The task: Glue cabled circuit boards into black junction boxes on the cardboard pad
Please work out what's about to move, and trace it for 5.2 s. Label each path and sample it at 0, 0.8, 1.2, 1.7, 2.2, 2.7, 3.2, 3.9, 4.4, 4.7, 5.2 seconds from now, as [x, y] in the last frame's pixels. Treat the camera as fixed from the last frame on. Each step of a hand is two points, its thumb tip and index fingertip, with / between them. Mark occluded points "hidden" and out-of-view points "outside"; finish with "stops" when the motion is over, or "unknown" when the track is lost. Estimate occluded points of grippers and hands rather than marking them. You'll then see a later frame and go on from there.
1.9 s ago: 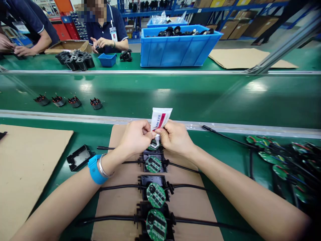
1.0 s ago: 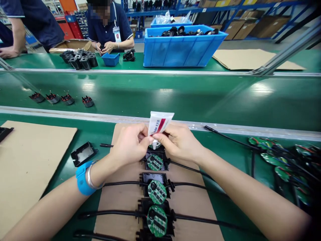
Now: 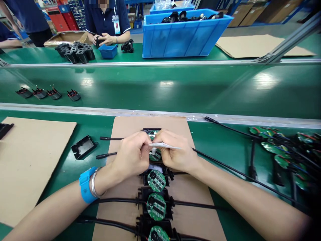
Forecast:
white glue tube: [160, 146] [167, 148] [162, 148] [158, 144] [152, 152] [154, 199] [182, 210] [167, 189] [164, 191] [164, 194] [172, 201]
left hand: [148, 146]/[150, 149] [149, 145]/[156, 147] [147, 144]/[152, 147] [148, 143]/[150, 146] [153, 173]/[153, 163] [137, 170]/[144, 177] [151, 190]/[153, 188] [114, 181]/[111, 183] [117, 181]/[115, 184] [119, 182]/[118, 183] [124, 184]/[123, 185]
right hand: [163, 145]/[155, 148] [167, 145]/[161, 147] [161, 144]/[158, 146] [160, 141]/[155, 146] [155, 170]/[157, 167] [158, 173]/[149, 178] [158, 175]/[159, 177] [142, 179]/[150, 179] [140, 178]/[147, 181] [141, 182]/[149, 184] [148, 188]/[159, 193]

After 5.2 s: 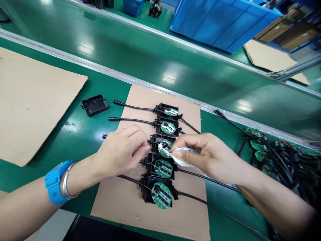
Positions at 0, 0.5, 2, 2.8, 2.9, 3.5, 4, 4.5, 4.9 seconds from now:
white glue tube: [196, 163] [199, 157] [183, 176] [185, 172] [187, 177] [187, 181] [187, 180] [186, 179] [199, 209]
left hand: [145, 145]/[143, 146] [146, 145]/[144, 146] [144, 206]/[161, 181] [150, 204]/[162, 181] [149, 203]/[162, 181] [180, 179]/[172, 173] [174, 175]/[171, 169] [173, 167]/[168, 161] [161, 183]/[154, 183]
right hand: [173, 151]/[177, 158] [175, 145]/[178, 151] [164, 163]/[171, 172] [166, 161]/[166, 164] [169, 163]/[167, 167] [174, 169]/[173, 167] [176, 171]/[176, 165] [176, 167]/[176, 161] [182, 185]/[182, 185]

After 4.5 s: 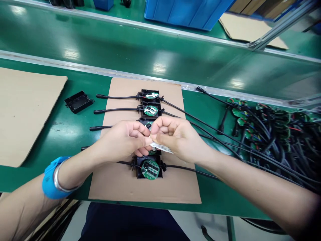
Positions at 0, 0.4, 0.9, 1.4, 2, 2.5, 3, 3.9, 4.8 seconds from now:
white glue tube: [164, 147] [170, 165] [161, 143] [160, 140] [153, 126] [165, 124] [166, 147] [170, 181] [173, 183]
left hand: [152, 140]/[149, 137] [138, 152]/[135, 155] [153, 139]/[147, 137] [147, 135]/[144, 134] [126, 122]/[123, 119] [124, 122]/[123, 119] [124, 124]/[123, 120] [154, 169]/[149, 160] [150, 165]/[142, 159]
right hand: [152, 138]/[154, 134] [155, 149]/[159, 151] [149, 138]/[150, 134] [150, 134]/[152, 132] [141, 121]/[142, 121] [149, 119]/[153, 117] [149, 137]/[154, 137] [150, 161]/[151, 156] [146, 166]/[147, 160]

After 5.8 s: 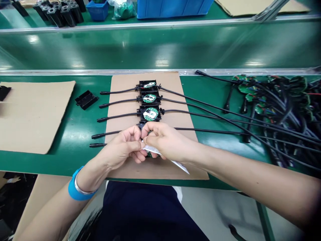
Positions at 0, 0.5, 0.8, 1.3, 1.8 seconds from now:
white glue tube: [165, 155] [177, 158] [180, 155] [176, 150] [170, 147]
left hand: [149, 146]/[137, 141] [158, 149]/[147, 141] [159, 144]/[150, 137] [154, 141]/[147, 135] [149, 141]/[142, 135]
right hand: [145, 143]/[143, 138] [154, 144]/[152, 139] [158, 142]/[156, 136] [156, 140]/[155, 133] [153, 140]/[149, 135]

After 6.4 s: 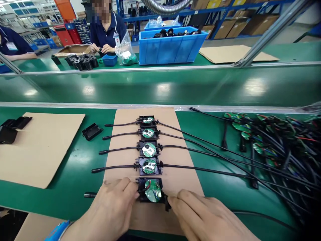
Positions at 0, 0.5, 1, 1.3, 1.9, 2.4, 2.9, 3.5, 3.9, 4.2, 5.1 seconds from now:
round green cabled circuit board: [153, 191] [149, 187] [148, 187] [149, 187] [153, 185] [151, 182] [151, 183] [151, 189] stops
left hand: [131, 194]/[137, 195] [132, 189]/[139, 188] [129, 197]/[133, 181] [129, 207]/[141, 186] [147, 200]/[154, 194] [152, 208]/[156, 188] [149, 207]/[159, 189] [128, 169]/[132, 170] [135, 165]/[137, 169] [133, 164]/[136, 166] [128, 166]/[129, 166]
right hand: [185, 212]/[174, 214] [164, 200]/[157, 194] [163, 198]/[153, 191] [163, 197]/[151, 189] [170, 197]/[168, 204] [166, 189]/[165, 196] [169, 187]/[161, 190] [182, 176]/[171, 171] [171, 170]/[162, 172] [166, 174]/[152, 165] [165, 174]/[152, 168]

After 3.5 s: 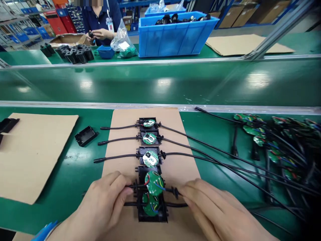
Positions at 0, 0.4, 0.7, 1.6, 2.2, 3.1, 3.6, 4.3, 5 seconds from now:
round green cabled circuit board: [154, 183] [150, 174] [148, 174] [149, 175] [151, 176] [151, 173] [150, 177] stops
left hand: [126, 184]/[130, 185] [133, 179]/[136, 182] [132, 177]/[135, 178] [125, 177]/[128, 176] [143, 189]/[153, 178] [141, 189]/[159, 177] [141, 183]/[157, 174] [132, 158]/[139, 159] [132, 154]/[138, 156]
right hand: [189, 195]/[175, 188] [175, 185]/[164, 187] [169, 188]/[153, 176] [168, 188]/[153, 179] [175, 184]/[167, 181] [170, 175]/[167, 177] [176, 170]/[166, 170] [180, 165]/[180, 173] [170, 157]/[167, 160]

